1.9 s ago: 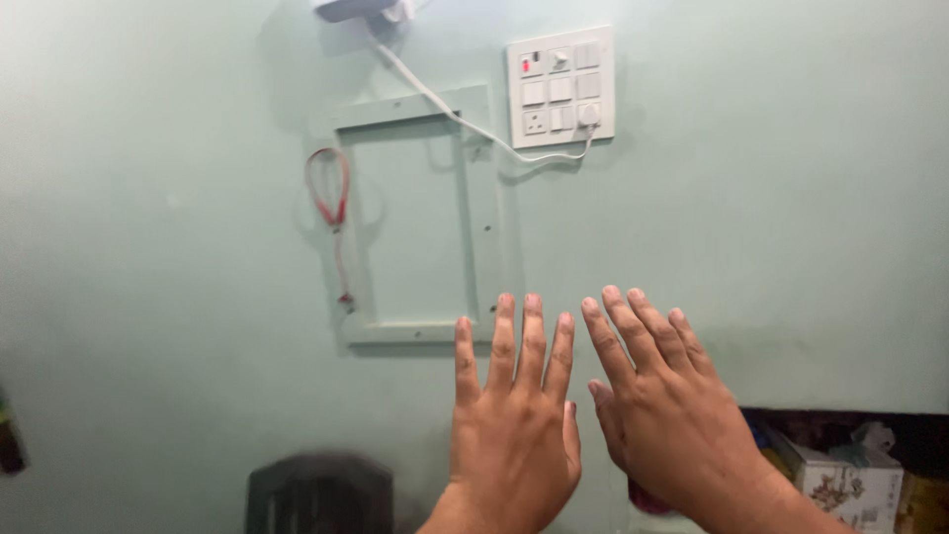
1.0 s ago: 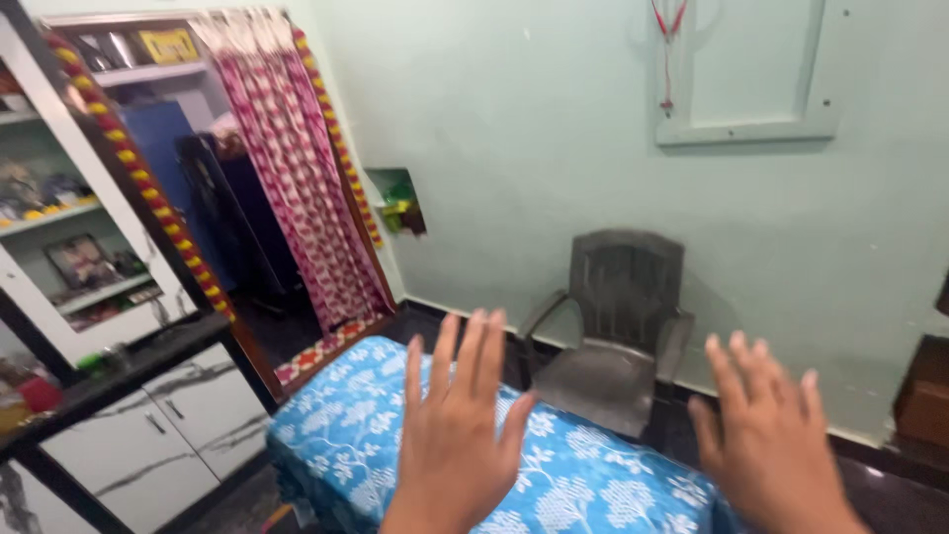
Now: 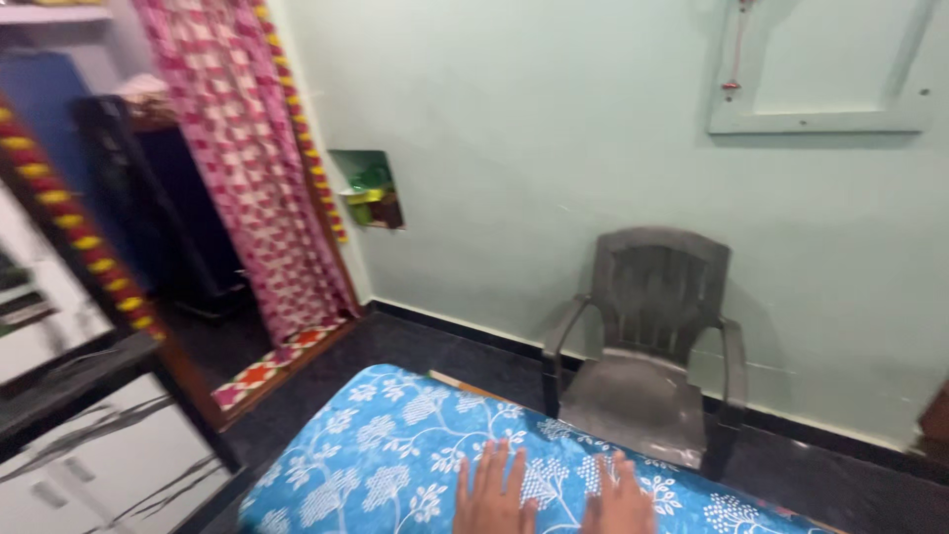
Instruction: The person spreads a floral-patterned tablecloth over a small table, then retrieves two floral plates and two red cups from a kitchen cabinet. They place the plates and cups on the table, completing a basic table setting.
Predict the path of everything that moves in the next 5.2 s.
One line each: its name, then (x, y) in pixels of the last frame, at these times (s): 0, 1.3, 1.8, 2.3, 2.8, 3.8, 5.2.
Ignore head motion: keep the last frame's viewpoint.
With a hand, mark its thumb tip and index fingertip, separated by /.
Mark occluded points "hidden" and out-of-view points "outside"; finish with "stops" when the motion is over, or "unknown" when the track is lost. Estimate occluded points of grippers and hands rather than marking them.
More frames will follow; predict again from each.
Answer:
left hand: (534, 504)/(520, 449) (581, 516)/(570, 479) outside outside (388, 492)/(382, 455) (360, 467)/(344, 437) outside
right hand: (592, 497)/(603, 454) outside/(796, 532) outside outside (513, 463)/(556, 471) (343, 468)/(361, 443) outside

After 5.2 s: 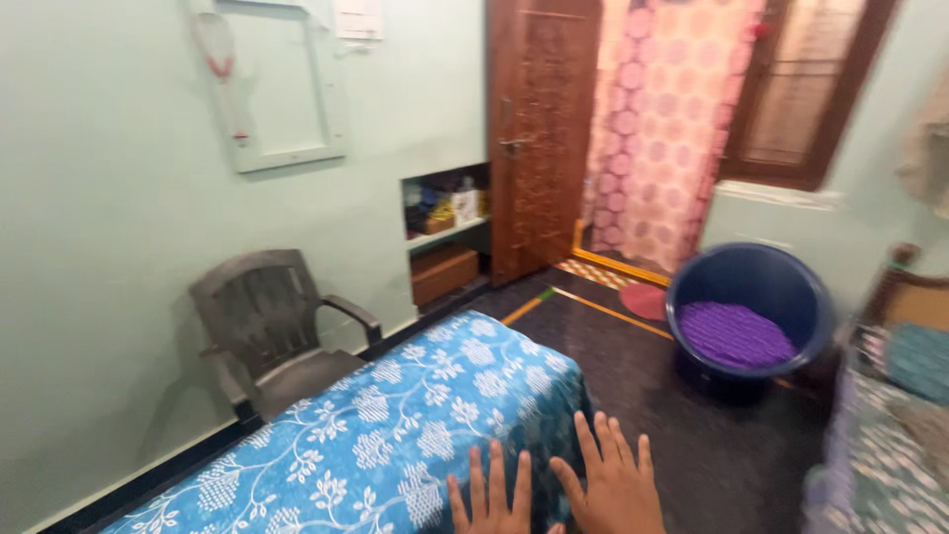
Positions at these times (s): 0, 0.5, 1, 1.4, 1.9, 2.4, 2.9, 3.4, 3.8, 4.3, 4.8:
left hand: (554, 515)/(520, 458) outside unknown
right hand: (557, 466)/(583, 413) outside unknown

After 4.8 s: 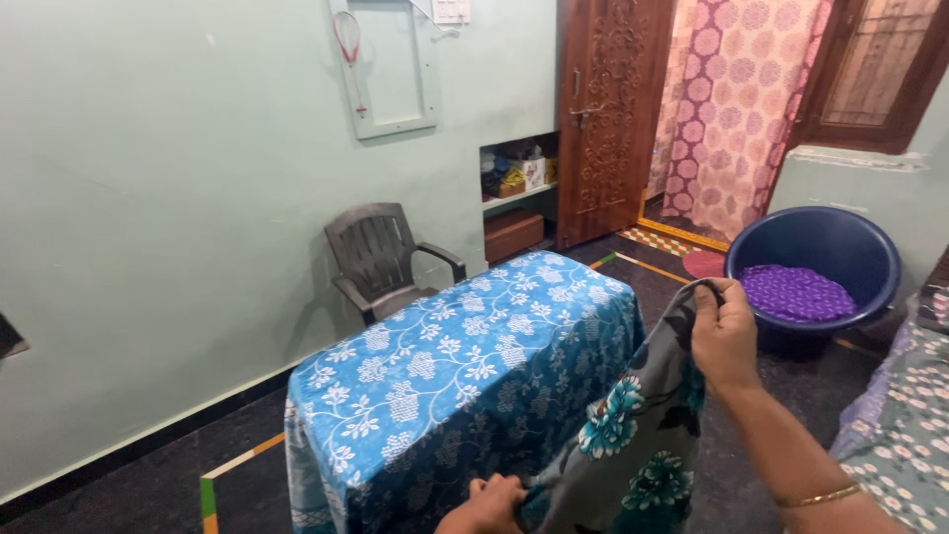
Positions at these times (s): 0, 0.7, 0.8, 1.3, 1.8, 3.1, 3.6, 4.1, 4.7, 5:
grey tablecloth with teal flowers: (630, 445) (596, 431) (601, 396) (595, 407) (551, 413) (533, 398) (553, 387) (559, 368) (565, 370) (526, 420)
left hand: outside/(524, 501) (460, 396)/(462, 380) (450, 354)/(457, 337) (463, 375)/(478, 359) (415, 361)/(422, 352) (441, 295)/(447, 301) (451, 337)/(444, 348) (510, 304)/(509, 302) (520, 425)/(514, 420) (388, 395)/(379, 396)
right hand: (698, 289)/(697, 290) (741, 344)/(714, 325) (766, 303)/(747, 280) (738, 323)/(728, 295) (684, 317)/(652, 300) (639, 319)/(636, 314) (630, 255)/(630, 262) (589, 251)/(590, 235) (598, 233)/(590, 233) (636, 303)/(639, 287)

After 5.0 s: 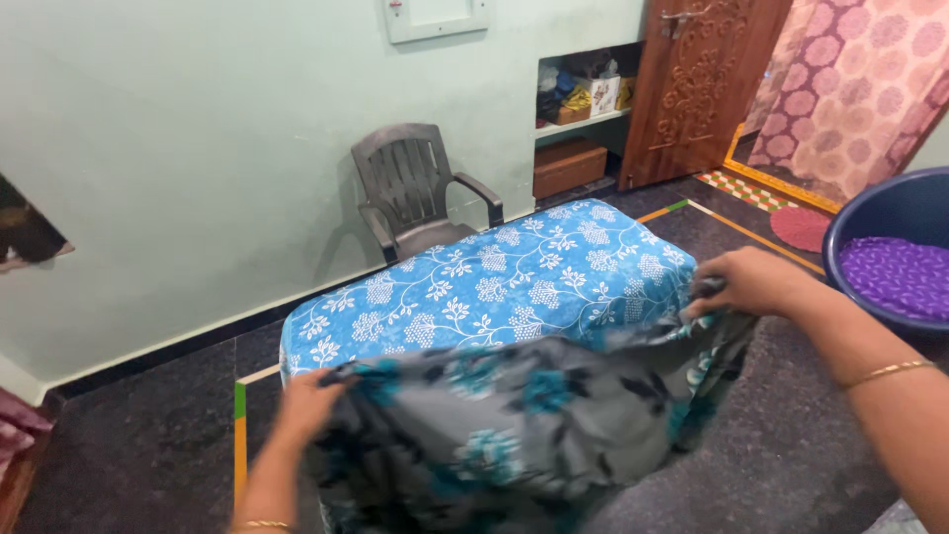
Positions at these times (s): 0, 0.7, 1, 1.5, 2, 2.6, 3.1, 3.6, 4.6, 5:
grey tablecloth with teal flowers: (519, 430) (497, 385) (477, 320) (476, 236) (467, 267) (411, 295) (437, 263) (437, 263) (532, 237) (534, 238)
left hand: (351, 383)/(344, 379) (211, 409)/(202, 402) (202, 321)/(207, 315) (250, 246)/(247, 242) (304, 310)/(275, 289) (287, 359)/(272, 371) (351, 310)/(335, 293) (437, 297)/(407, 284) (587, 236)/(562, 218) (585, 243)/(559, 227)
right hand: (691, 314)/(701, 289) (737, 226)/(751, 213) (702, 156)/(712, 145) (610, 135)/(621, 121) (527, 217)/(540, 194) (433, 235)/(434, 234) (371, 314)/(363, 292) (472, 272)/(471, 253) (679, 230)/(679, 229) (657, 222)/(662, 227)

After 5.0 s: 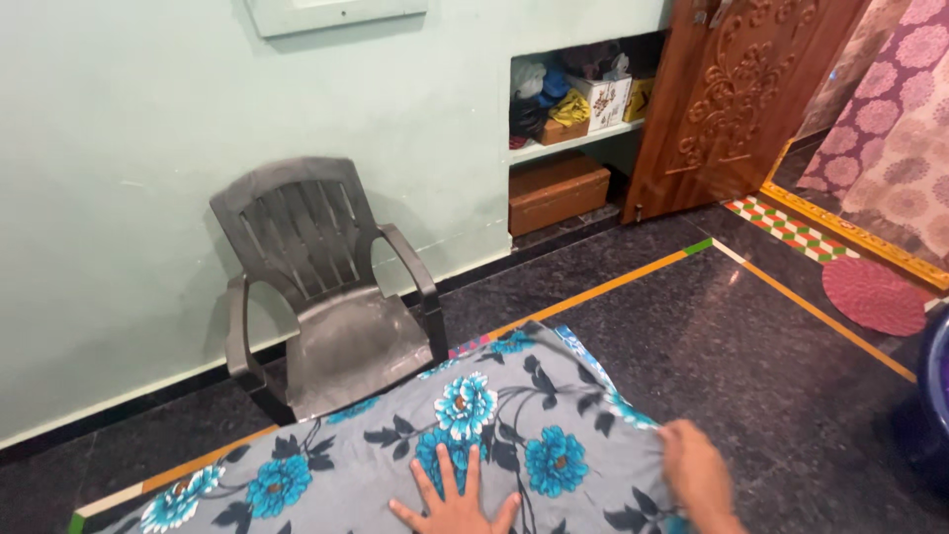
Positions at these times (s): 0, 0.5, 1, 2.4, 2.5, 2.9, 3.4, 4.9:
grey tablecloth with teal flowers: (423, 460) (395, 434) (384, 444) (405, 470) (401, 468) (394, 489) stops
left hand: (516, 497)/(469, 446) (493, 435)/(476, 398) (505, 444)/(479, 396) outside/(620, 482) outside/(624, 476) outside/(616, 480) outside/(559, 502) outside
right hand: (665, 431)/(674, 435) (546, 332)/(561, 330) (500, 365)/(507, 338) outside outside outside (653, 472)/(669, 446) outside/(395, 528)

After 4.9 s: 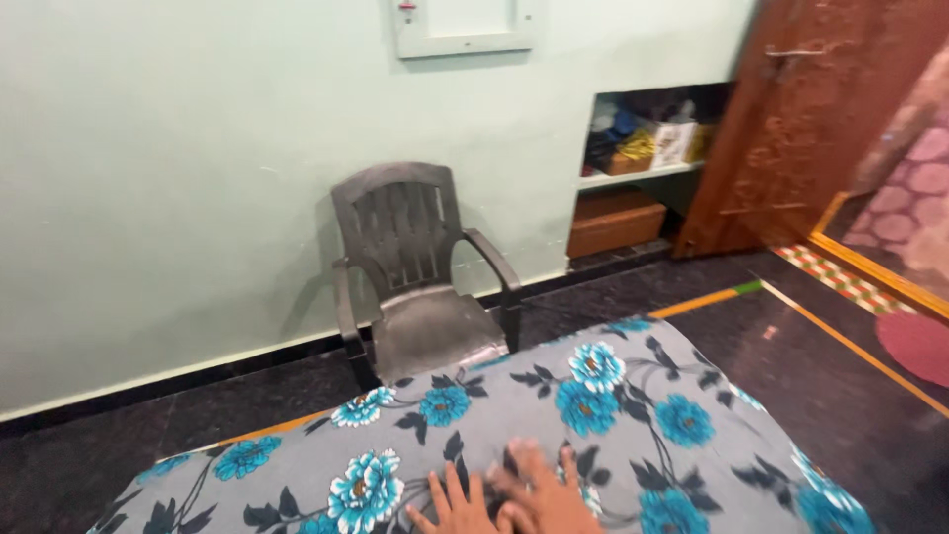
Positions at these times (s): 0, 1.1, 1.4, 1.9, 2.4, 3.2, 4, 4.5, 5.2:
left hand: (502, 491)/(461, 456) (448, 411)/(398, 398) (433, 480)/(387, 443) outside outside outside outside outside outside/(513, 530)
right hand: (540, 495)/(535, 458) (650, 390)/(653, 359) (664, 396)/(687, 373) outside/(310, 510) (128, 529)/(167, 486) outside outside outside outside/(600, 500)

